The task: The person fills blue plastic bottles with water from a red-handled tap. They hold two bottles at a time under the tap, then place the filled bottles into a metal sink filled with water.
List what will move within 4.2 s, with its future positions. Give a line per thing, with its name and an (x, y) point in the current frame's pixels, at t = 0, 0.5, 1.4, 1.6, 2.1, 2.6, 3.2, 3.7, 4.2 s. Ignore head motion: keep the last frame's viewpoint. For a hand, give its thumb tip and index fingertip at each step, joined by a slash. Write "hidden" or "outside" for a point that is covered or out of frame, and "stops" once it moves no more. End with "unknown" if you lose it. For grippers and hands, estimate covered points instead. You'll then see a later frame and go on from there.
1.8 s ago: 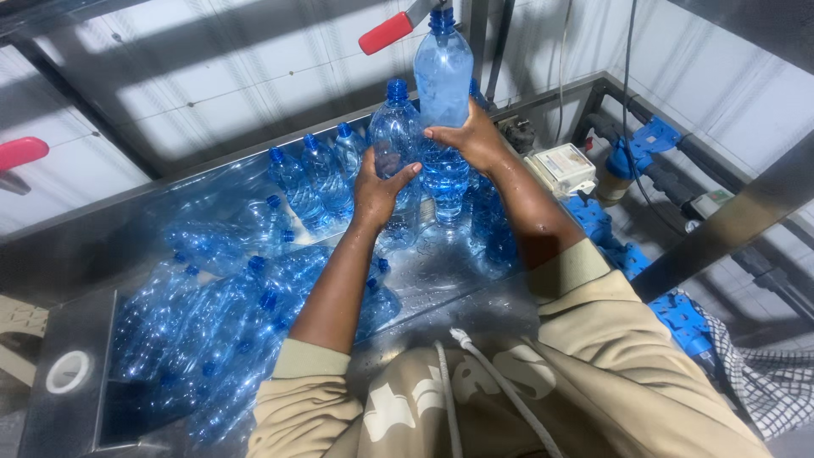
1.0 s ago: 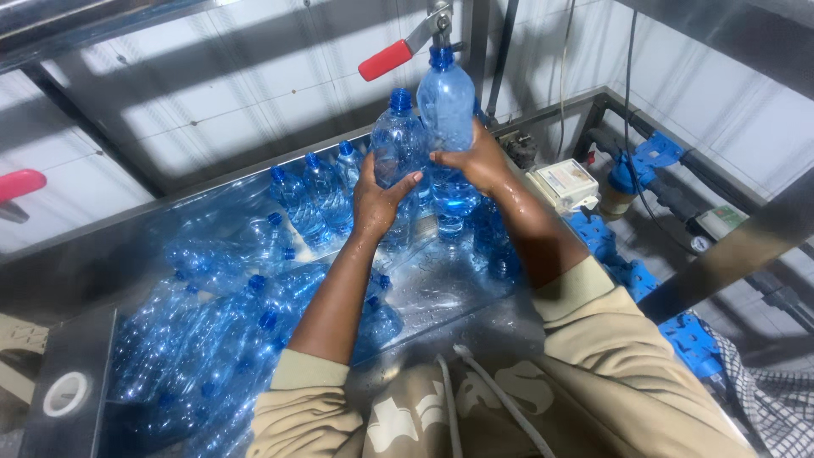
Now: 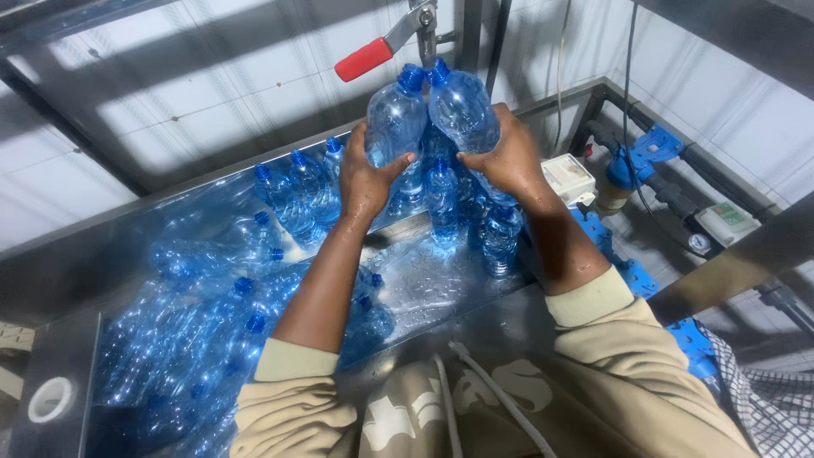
blue plastic bottle: (468, 125) (462, 197) (451, 234) stops
blue plastic bottle: (397, 130) (420, 120) (437, 140) (434, 141) (435, 142) (431, 146) (425, 126) stops
blue plastic bottle: hidden hidden hidden hidden hidden hidden (467, 262) (482, 123) (476, 110)
left hand: (418, 160)/(369, 126) (449, 134)/(410, 105) (460, 130)/(425, 98) (457, 133)/(423, 95) (457, 142)/(421, 91) (452, 142)/(413, 97) (461, 126)/(413, 98) (454, 124)/(414, 103) (453, 126)/(410, 104)
right hand: (460, 161)/(485, 122) (433, 226)/(474, 183) (431, 242)/(478, 226) (432, 236)/(469, 225) (356, 296)/(364, 247) (350, 326)/(338, 299) (490, 317)/(490, 274) (462, 213)/(495, 138) (455, 175)/(486, 118)

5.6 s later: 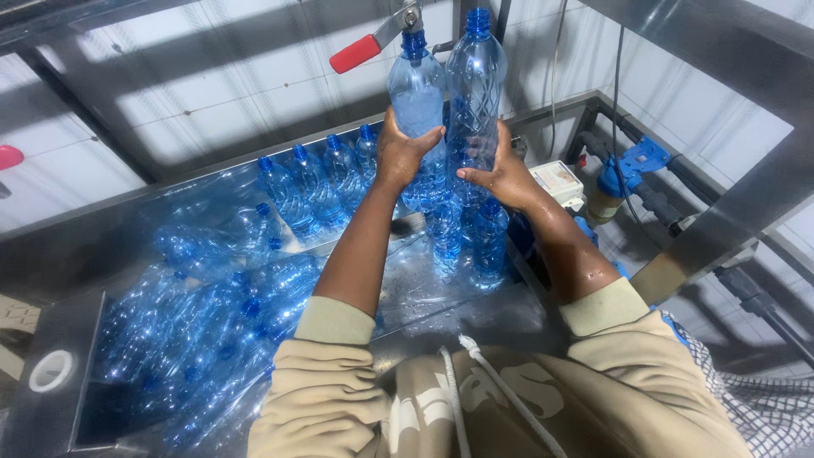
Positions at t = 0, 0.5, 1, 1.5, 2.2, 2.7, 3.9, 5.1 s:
blue plastic bottle: (418, 122) (417, 124) (416, 123) (419, 124) (406, 137) (398, 128) (401, 175) (402, 226)
blue plastic bottle: (474, 109) (477, 106) (477, 107) (480, 121) (466, 116) (469, 120) (448, 137) (437, 136)
blue plastic bottle: (206, 248) (206, 248) (206, 248) (206, 248) (206, 248) (206, 248) (206, 248) (159, 246)
left hand: (455, 125)/(408, 102) (456, 126)/(406, 100) (457, 127)/(408, 102) (456, 129)/(414, 104) (429, 162)/(387, 131) (423, 159)/(384, 124) (438, 227)/(415, 195) (173, 243)/(97, 238)
right hand: (453, 175)/(488, 122) (454, 176)/(488, 123) (454, 173)/(489, 122) (461, 179)/(497, 122) (476, 167)/(494, 105) (477, 177)/(497, 113) (419, 192)/(449, 148) (417, 188)/(464, 138)

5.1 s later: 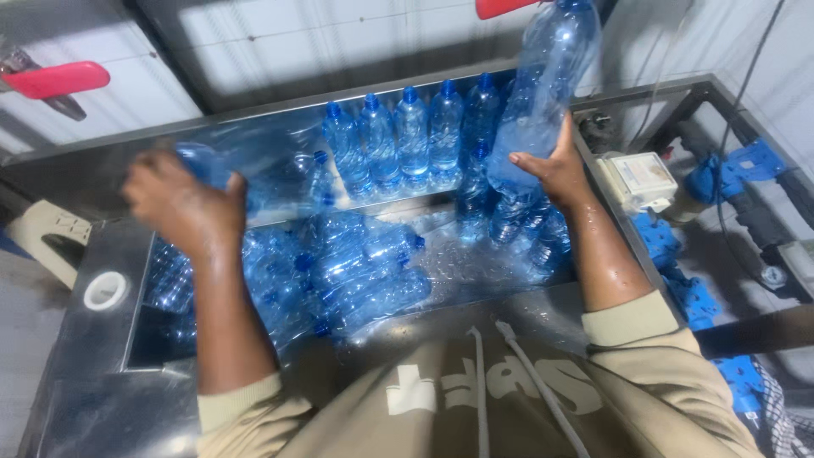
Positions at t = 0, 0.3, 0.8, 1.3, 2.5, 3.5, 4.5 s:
blue plastic bottle: (541, 99) (545, 81) (532, 97) (538, 87) (542, 86) stops
blue plastic bottle: (216, 176) (394, 143) (593, 85) (614, 83) (589, 80) stops
left hand: (238, 178)/(166, 163) (297, 172)/(279, 166) (504, 140)/(466, 143) (585, 101)/(530, 52) (576, 97)/(527, 59) (582, 108)/(533, 47) (580, 108)/(527, 47)
right hand: (505, 157)/(569, 106) (496, 173)/(555, 112) (515, 197)/(507, 181) (559, 168)/(551, 118) (558, 163)/(604, 114) (557, 168)/(602, 114) (553, 168)/(601, 103)

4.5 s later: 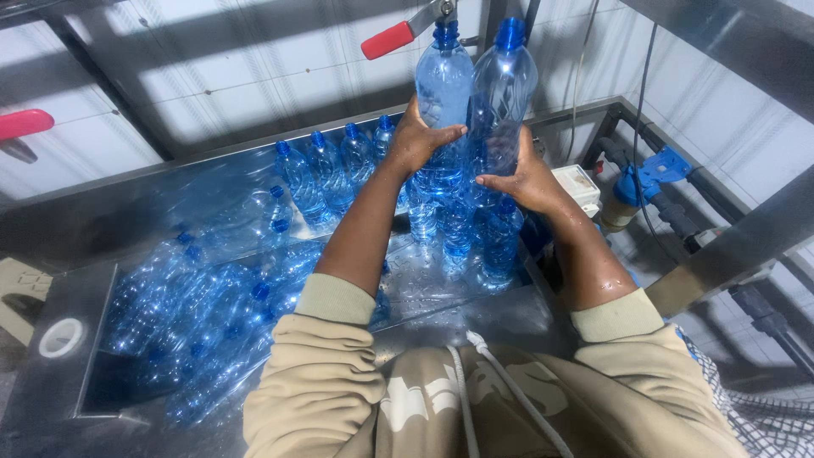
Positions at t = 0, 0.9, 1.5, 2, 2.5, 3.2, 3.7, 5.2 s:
blue plastic bottle: (443, 112) (440, 117) (414, 118) (386, 150) (393, 218) (401, 232) stops
blue plastic bottle: (499, 114) (503, 107) (482, 114) (467, 111) (459, 129) (468, 127) (462, 128) (443, 117)
blue plastic bottle: (233, 238) (233, 238) (233, 238) (233, 238) (233, 238) (233, 238) (234, 237) (500, 118)
left hand: (480, 130)/(436, 86) (474, 139)/(438, 102) (430, 152)/(399, 112) (412, 164)/(369, 130) (417, 210)/(384, 185) (339, 198)/(336, 165) (251, 240)/(253, 213) (479, 126)/(448, 106)
right hand: (473, 184)/(506, 126) (503, 161)/(533, 101) (482, 171)/(509, 109) (452, 172)/(491, 109) (422, 184)/(463, 131) (434, 183)/(469, 142) (427, 181)/(476, 136) (470, 175)/(506, 136)

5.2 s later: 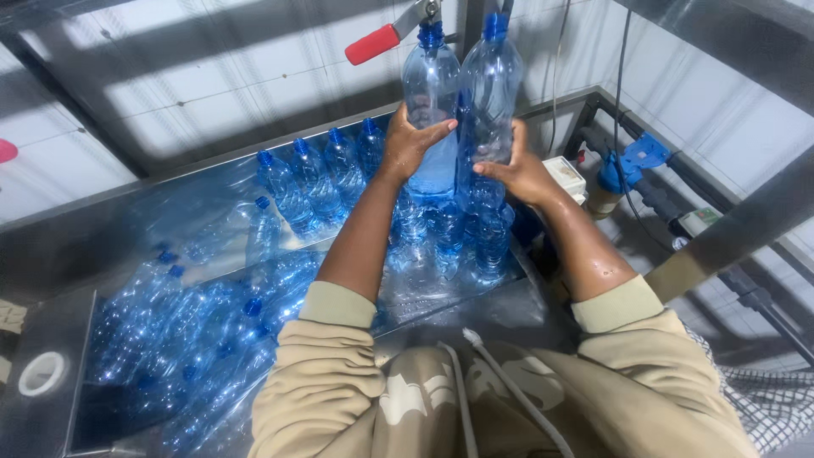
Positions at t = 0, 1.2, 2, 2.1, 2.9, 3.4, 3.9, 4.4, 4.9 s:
blue plastic bottle: (431, 117) (433, 112) (434, 114) (434, 114) (434, 114) (436, 115) (439, 114) (405, 122) (414, 114)
blue plastic bottle: (488, 114) (488, 115) (486, 113) (487, 113) (487, 113) (488, 114) (494, 113) (463, 111) (482, 115)
left hand: (469, 124)/(435, 105) (464, 123)/(426, 95) (465, 124)/(426, 92) (466, 123)/(422, 90) (467, 122)/(421, 88) (465, 125)/(424, 92) (466, 125)/(434, 103) (432, 153)/(388, 117) (432, 153)/(398, 118)
right hand: (460, 173)/(494, 132) (465, 182)/(502, 119) (466, 182)/(499, 120) (463, 182)/(495, 119) (462, 181)/(493, 120) (466, 182)/(499, 122) (475, 171)/(515, 109) (467, 167)/(490, 101) (480, 172)/(507, 110)

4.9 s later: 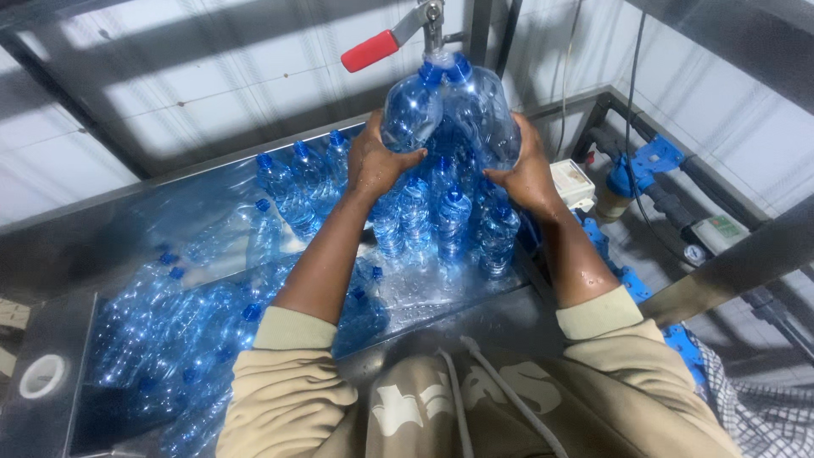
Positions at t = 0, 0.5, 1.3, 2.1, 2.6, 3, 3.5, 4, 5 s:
blue plastic bottle: (408, 121) (332, 176) (342, 219) stops
blue plastic bottle: (483, 117) (440, 122) (453, 129) (463, 131) (446, 123) (422, 114) (429, 115) stops
blue plastic bottle: (223, 235) (223, 235) (223, 235) (209, 232) (283, 177) (448, 159) (481, 147) (488, 115) (486, 118)
left hand: (431, 157)/(397, 120) (373, 190)/(325, 163) (381, 239)/(353, 204) (248, 209)/(225, 185) (318, 206)/(271, 150) (447, 176)/(433, 101) (460, 126)/(431, 94) stops
right hand: (482, 175)/(511, 111) (404, 187)/(444, 125) (421, 185)/(459, 132) (439, 195)/(470, 136) (419, 184)/(459, 137) (457, 216)/(427, 170) (472, 192)/(460, 149) (470, 139)/(507, 99) (463, 193)/(519, 104)

